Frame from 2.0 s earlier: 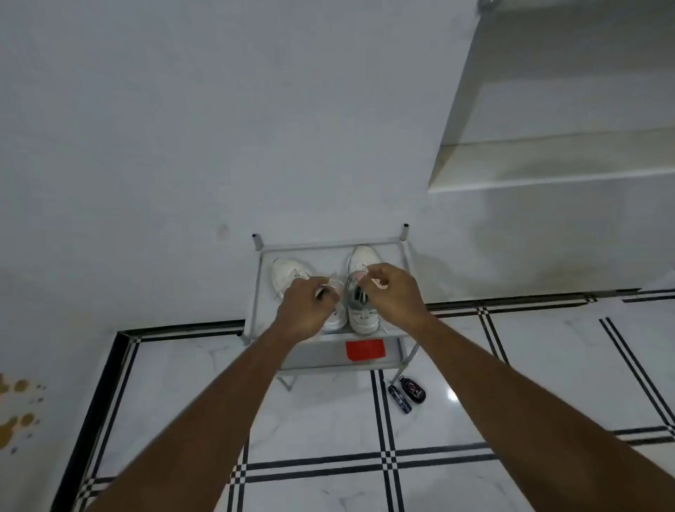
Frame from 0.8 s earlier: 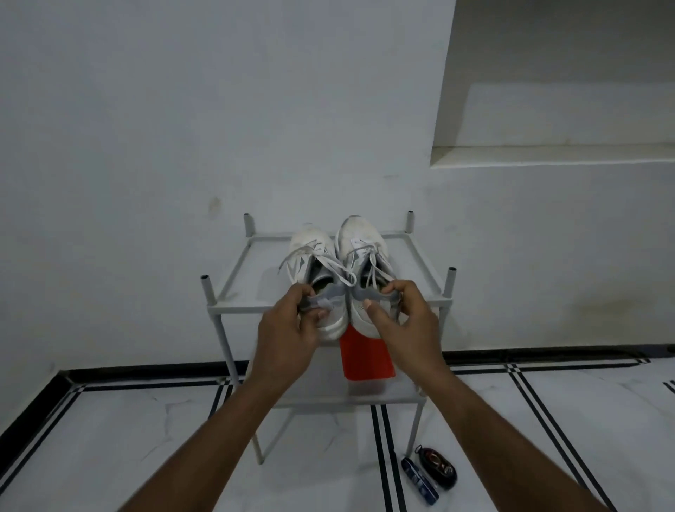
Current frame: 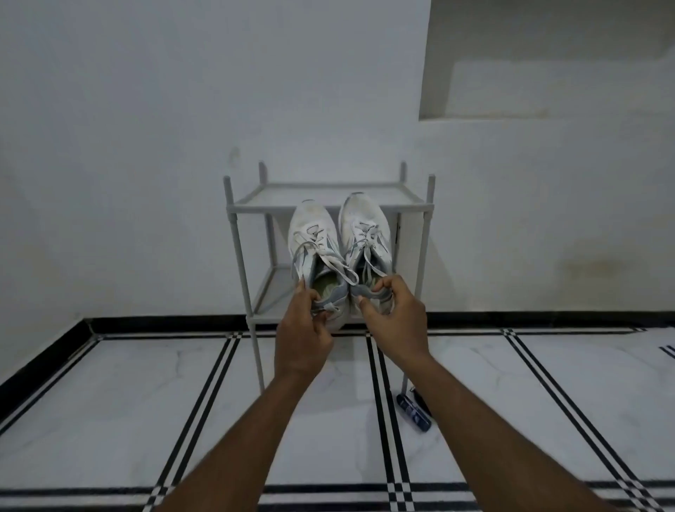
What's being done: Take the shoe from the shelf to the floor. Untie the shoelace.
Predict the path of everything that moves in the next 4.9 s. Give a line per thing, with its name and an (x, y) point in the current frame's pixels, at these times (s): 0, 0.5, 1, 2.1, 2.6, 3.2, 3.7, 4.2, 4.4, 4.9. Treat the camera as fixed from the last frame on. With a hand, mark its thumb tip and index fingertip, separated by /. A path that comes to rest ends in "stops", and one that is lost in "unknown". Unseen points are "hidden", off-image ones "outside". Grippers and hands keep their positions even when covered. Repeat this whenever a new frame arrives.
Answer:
white sneaker: (317, 259) (311, 429) (313, 444) (343, 438) (343, 438) (343, 438) (343, 438) (310, 443) (291, 460) (285, 482)
white sneaker: (365, 251) (364, 409) (359, 472) (366, 478) (367, 475) (368, 480) (363, 482) (361, 482) (361, 482) (362, 494)
white shoelace: (367, 241) (367, 241) (367, 241) (356, 463) (365, 473) (373, 464) (355, 471) (362, 469) (363, 470) (364, 487)
left hand: (320, 317)/(319, 300) (314, 460)/(316, 443) outside/(323, 505) (345, 406)/(353, 402) (364, 474)/(361, 473) (365, 463)/(368, 473) (325, 410)/(318, 407) (328, 498)/(321, 478) (332, 487)/(322, 479) (361, 492)/(353, 496)
right hand: (361, 300)/(376, 295) (360, 442)/(371, 440) outside outside/(368, 497) outside/(374, 499) (398, 443)/(403, 435) outside/(380, 476) (370, 485)/(365, 478) (373, 485)/(367, 480) (365, 464)/(362, 460)

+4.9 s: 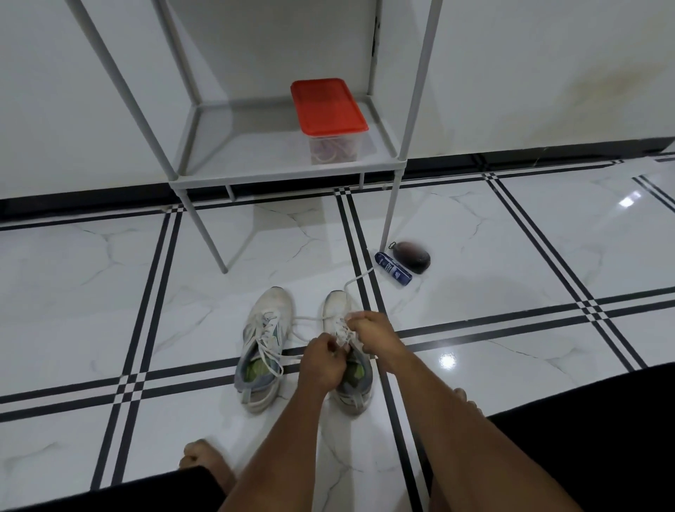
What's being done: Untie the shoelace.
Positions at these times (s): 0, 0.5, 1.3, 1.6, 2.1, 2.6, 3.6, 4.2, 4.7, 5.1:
left hand: (345, 346)/(338, 350) (331, 343)/(330, 346) (325, 356)/(330, 358) (323, 356)/(328, 357) (326, 358)/(329, 358) (323, 360)/(328, 359) (324, 359)/(327, 358) (325, 357)/(329, 357) (326, 359)/(331, 358) (325, 357)/(329, 339)
right hand: (349, 323)/(344, 319) (393, 310)/(426, 279) (351, 345)/(353, 338) (343, 347)/(341, 341) (341, 349)/(339, 343) (341, 349)/(341, 347) (342, 348)/(339, 339) (364, 317)/(360, 295) (343, 335)/(340, 337) (343, 332)/(382, 301)

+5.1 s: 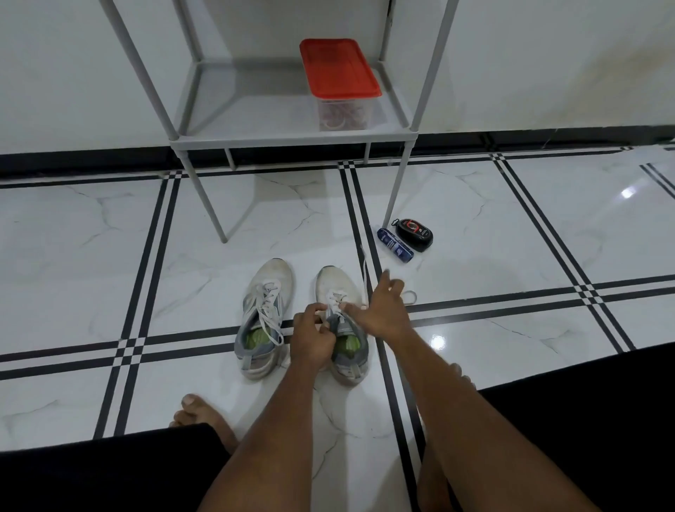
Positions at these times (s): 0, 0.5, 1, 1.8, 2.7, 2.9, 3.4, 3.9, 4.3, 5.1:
left hand: (326, 328)/(331, 311) (310, 310)/(306, 316) (303, 287)/(304, 287) (341, 306)/(328, 293) (316, 326)/(318, 315) (347, 322)/(346, 320) (349, 321)/(344, 314) (287, 290)/(278, 293) (338, 302)/(339, 304) (327, 291)/(327, 296)
right hand: (346, 304)/(385, 276) (360, 323)/(369, 339) (363, 323)/(367, 337) (364, 326)/(364, 338) (365, 318)/(371, 337) (367, 319)/(374, 334) (364, 320)/(369, 336) stops

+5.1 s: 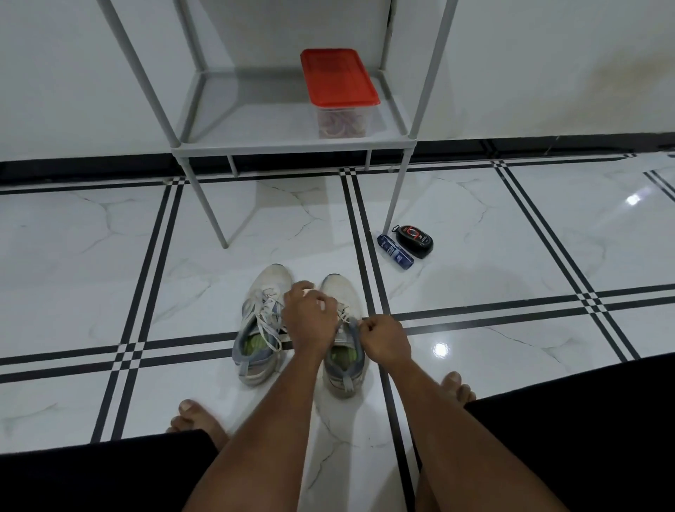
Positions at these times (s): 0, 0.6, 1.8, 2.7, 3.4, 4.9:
left hand: (325, 297)/(325, 303) (316, 296)/(312, 298) (318, 341)/(323, 340) (319, 338)/(322, 342) (327, 329)/(323, 334) (315, 337)/(319, 339)
right hand: (361, 323)/(365, 340) (362, 324)/(366, 341) (379, 302)/(381, 299) (340, 332)/(339, 329) (338, 329)/(365, 311) (336, 328)/(340, 314)

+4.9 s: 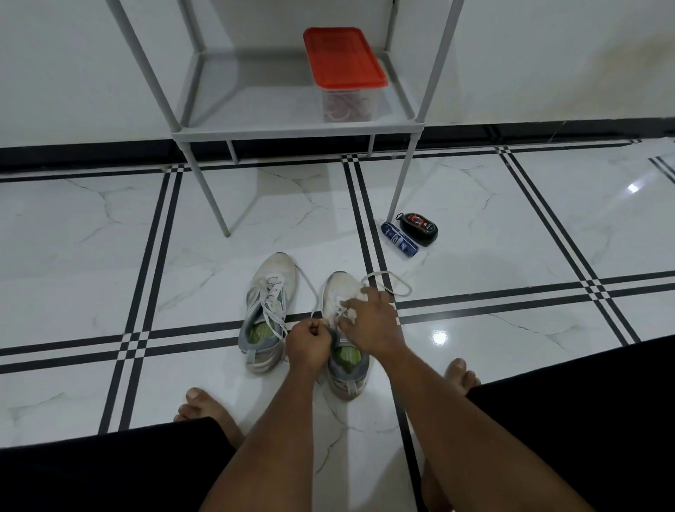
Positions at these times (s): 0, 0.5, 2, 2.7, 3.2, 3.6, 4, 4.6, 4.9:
left hand: (320, 325)/(325, 327) (322, 327)/(327, 329) (318, 329)/(323, 320) (347, 324)/(347, 317) (347, 305)/(340, 293) (335, 291)/(331, 289) (293, 280)/(291, 280) (324, 294)/(331, 299) (308, 307)/(312, 306)
right hand: (342, 316)/(345, 302) (381, 259)/(386, 250) (338, 318)/(384, 276) (362, 324)/(372, 339) (363, 325)/(369, 334) (365, 323)/(370, 332) (363, 322)/(368, 332) (362, 326)/(365, 331) (357, 322)/(362, 329)

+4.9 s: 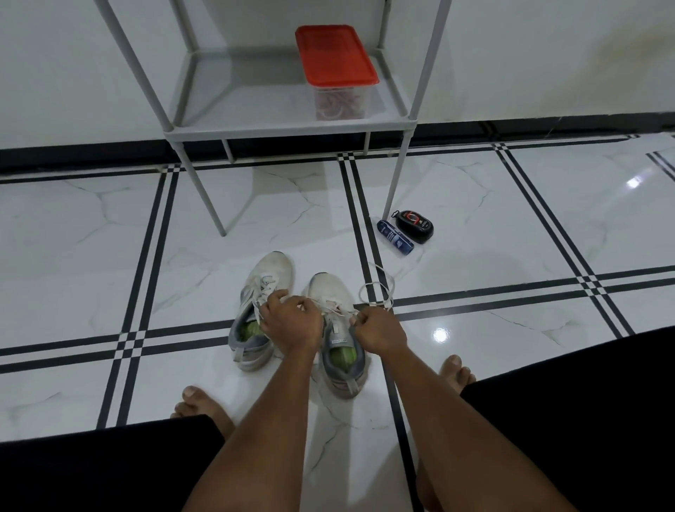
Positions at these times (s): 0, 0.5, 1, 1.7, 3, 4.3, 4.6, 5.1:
white shoelace: (331, 308) (342, 301) (335, 304) (327, 308) (334, 313) (345, 312) (336, 319) (338, 311)
left hand: (303, 305)/(306, 304) (340, 309)/(324, 297) (340, 328)/(342, 312) (292, 294)/(291, 295) (297, 271)/(275, 261) (327, 320)/(329, 337) stops
right hand: (352, 319)/(357, 326) (360, 321)/(362, 330) (363, 328)/(361, 337) (364, 331)/(364, 338) (366, 333)/(363, 341) (379, 291)/(377, 293) (340, 325)/(340, 316) (356, 285)/(364, 265)

